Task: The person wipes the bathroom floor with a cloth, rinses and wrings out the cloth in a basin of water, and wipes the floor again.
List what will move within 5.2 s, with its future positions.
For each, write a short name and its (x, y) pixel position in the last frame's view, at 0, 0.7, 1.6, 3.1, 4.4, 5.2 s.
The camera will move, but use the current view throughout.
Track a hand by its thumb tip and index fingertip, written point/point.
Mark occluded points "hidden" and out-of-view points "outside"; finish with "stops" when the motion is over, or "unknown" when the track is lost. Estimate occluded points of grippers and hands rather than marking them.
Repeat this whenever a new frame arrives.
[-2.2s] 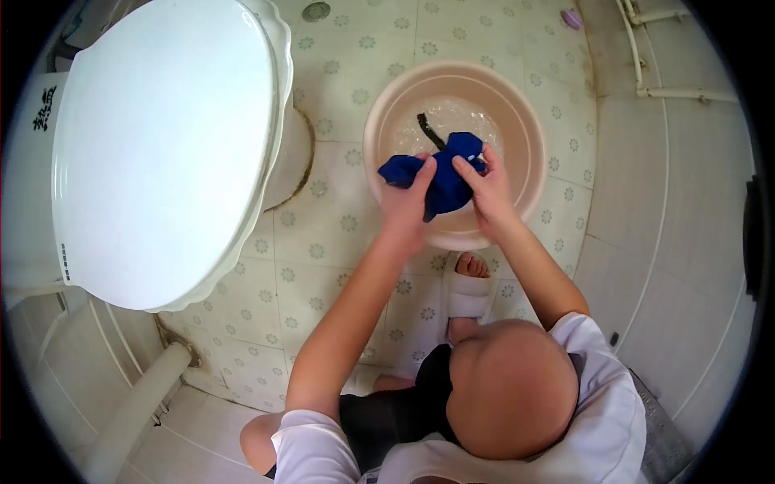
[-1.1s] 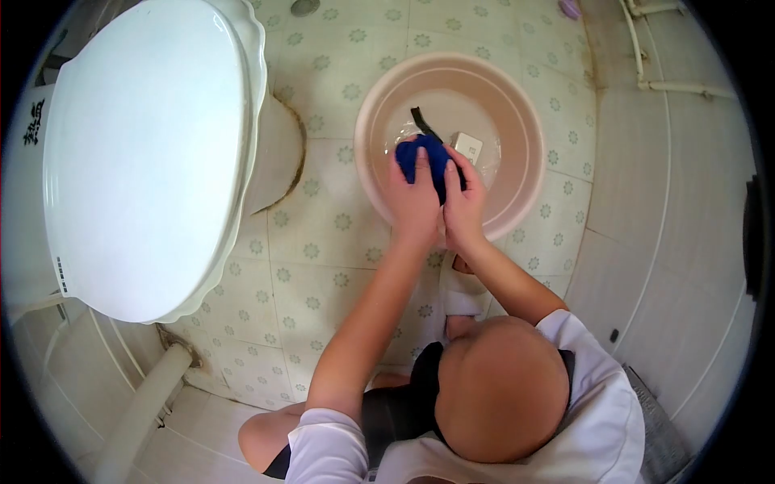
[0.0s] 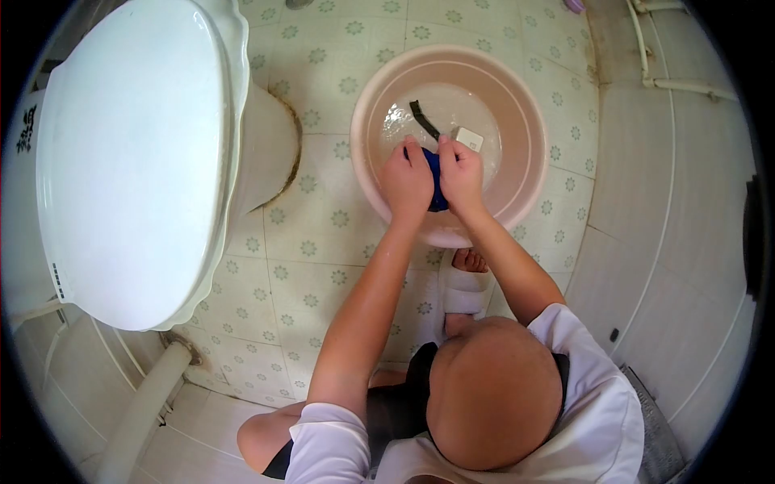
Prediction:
blue cloth: (434, 177) (436, 174) (446, 191) (461, 197) (416, 153) (370, 166)
left hand: (411, 136)/(414, 148) (453, 194)/(443, 179) (468, 206)/(460, 204) (476, 216)/(482, 223) (435, 183)/(413, 161) (304, 186)/(320, 170)
right hand: (441, 137)/(435, 156) (461, 147)/(438, 145) (448, 176)/(439, 164) (454, 180)/(441, 174) (447, 162)/(427, 126) (401, 192)/(400, 141)

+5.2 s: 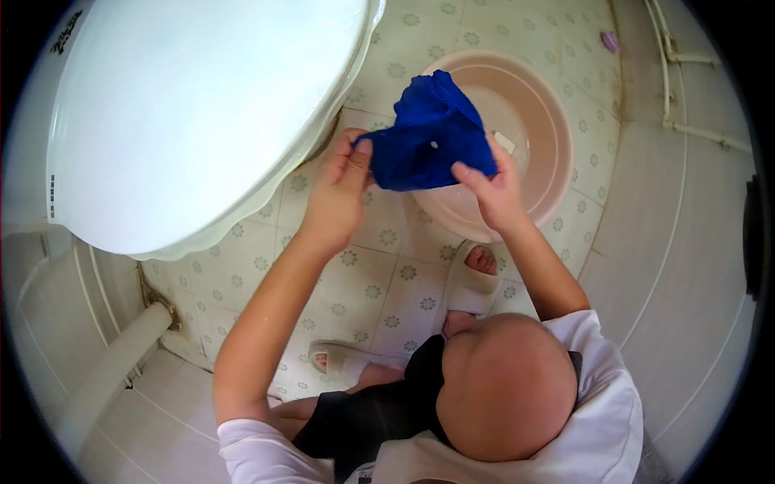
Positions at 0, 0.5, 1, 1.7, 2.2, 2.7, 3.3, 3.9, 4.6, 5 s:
blue cloth: (430, 137) (392, 188) (362, 234) (387, 216) (356, 243) (389, 203) (405, 215) (468, 200) (468, 175) (476, 145)
left hand: (363, 140)/(378, 131) (306, 162)/(359, 157) (327, 225)/(321, 181) (374, 253)/(365, 240) (349, 275)/(335, 267) (394, 232)/(396, 212) (408, 212)/(420, 248) (496, 218)/(473, 231) (473, 194)/(454, 188) (486, 170)/(471, 166)
right hand: (454, 167)/(458, 122) (483, 211)/(435, 144) (398, 260)/(365, 242) (413, 196)/(398, 163) (398, 230)/(371, 211) (410, 195)/(407, 151) (428, 220)/(465, 203) (473, 181)/(458, 157) (473, 165)/(468, 157) (487, 146)/(468, 120)

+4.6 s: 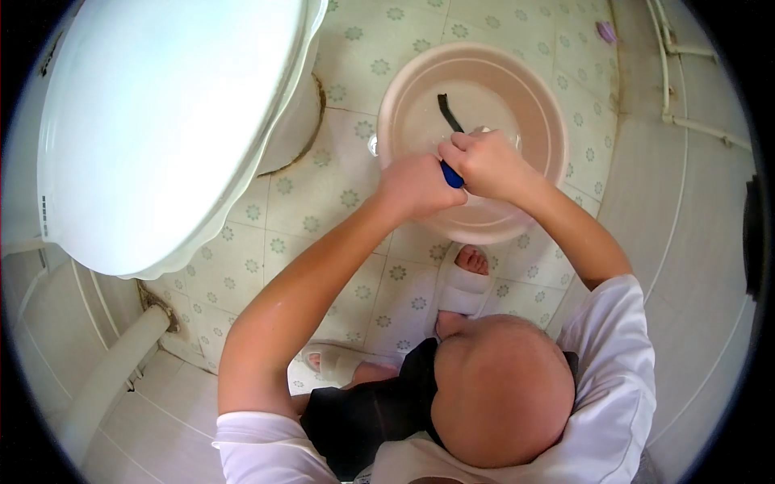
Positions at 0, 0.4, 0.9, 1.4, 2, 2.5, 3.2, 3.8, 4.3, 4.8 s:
blue cloth: (452, 175) (459, 145) (467, 191) (456, 174) (451, 152) (447, 149) (335, 244) (236, 315) (229, 310) (231, 305)
left hand: (457, 196)/(438, 189) (470, 170)/(455, 166) (484, 213)/(490, 239) (479, 203)/(467, 195) (450, 175)/(429, 165) (445, 170)/(426, 160) (341, 277)/(331, 240) (210, 320)/(204, 307) (228, 340)/(220, 336) (220, 300)/(214, 299)
right hand: (457, 165)/(451, 157) (469, 146)/(448, 120) (461, 163)/(467, 145) (463, 164)/(455, 147) (465, 146)/(467, 140) (462, 144)/(464, 138) (363, 260)/(321, 212) (278, 310)/(256, 300) (280, 304)/(258, 296) (252, 307)/(238, 306)

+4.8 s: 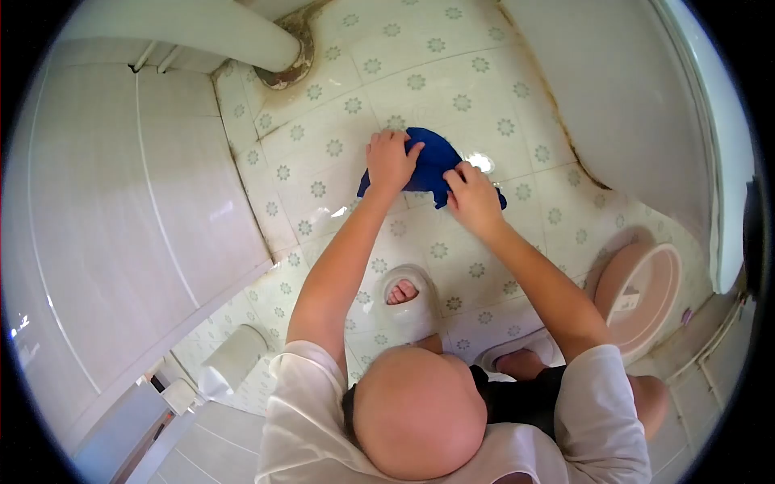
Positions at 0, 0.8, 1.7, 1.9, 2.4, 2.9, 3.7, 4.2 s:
blue cloth: (427, 163) (363, 173) (278, 172) (295, 146) (352, 130) (254, 112) (281, 109) (324, 52)
left hand: (419, 143)/(406, 132) (328, 147)/(315, 143) (273, 160)/(252, 152) (307, 120)/(281, 112) (366, 138)/(351, 107) (252, 91)/(239, 79) (297, 94)/(282, 86) (337, 23)/(314, 18)
right hand: (451, 196)/(446, 179) (408, 217)/(390, 190) (456, 104)/(470, 80) stops

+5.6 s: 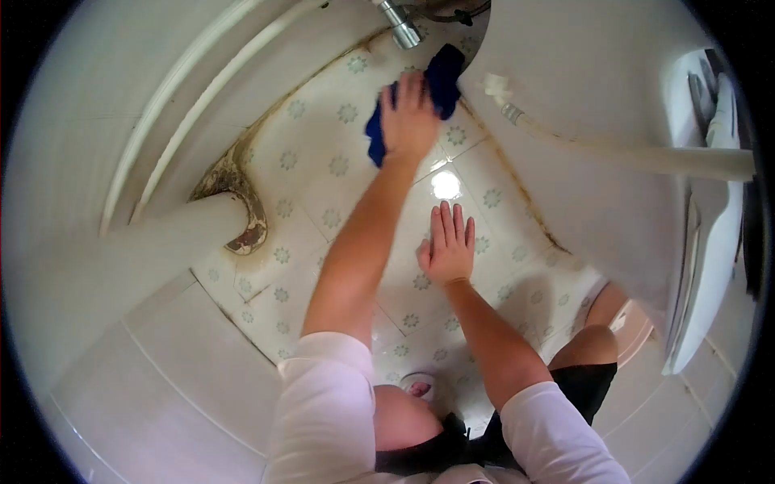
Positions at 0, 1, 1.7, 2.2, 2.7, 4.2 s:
blue cloth: (414, 103) (420, 81) (427, 72) (480, 42) (485, 47) (491, 42)
left hand: (434, 110)/(422, 81) (308, 251)/(289, 227) (306, 255)/(289, 229) stops
right hand: (430, 241)/(438, 208) (429, 241)/(438, 208) (374, 73)/(412, 54) (428, 20)/(453, 14) (424, 40)/(442, 32) (422, 21)/(438, 9)

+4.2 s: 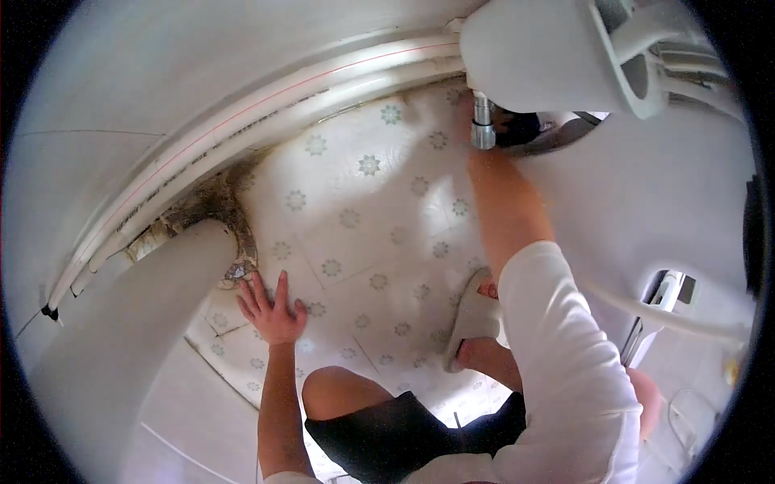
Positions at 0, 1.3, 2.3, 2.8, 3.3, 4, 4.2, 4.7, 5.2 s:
blue cloth: (513, 128) (504, 131) (507, 136) (525, 132) (512, 122) (406, 210) (410, 204) (459, 257) (496, 297)
right hand: (461, 87)/(477, 78) (445, 86)/(456, 80) (442, 100)/(468, 94) (480, 64)/(507, 55) (453, 110)/(483, 94) (371, 251)/(387, 221) (367, 223)/(397, 185) (441, 272)/(457, 252) (474, 307)/(492, 297)

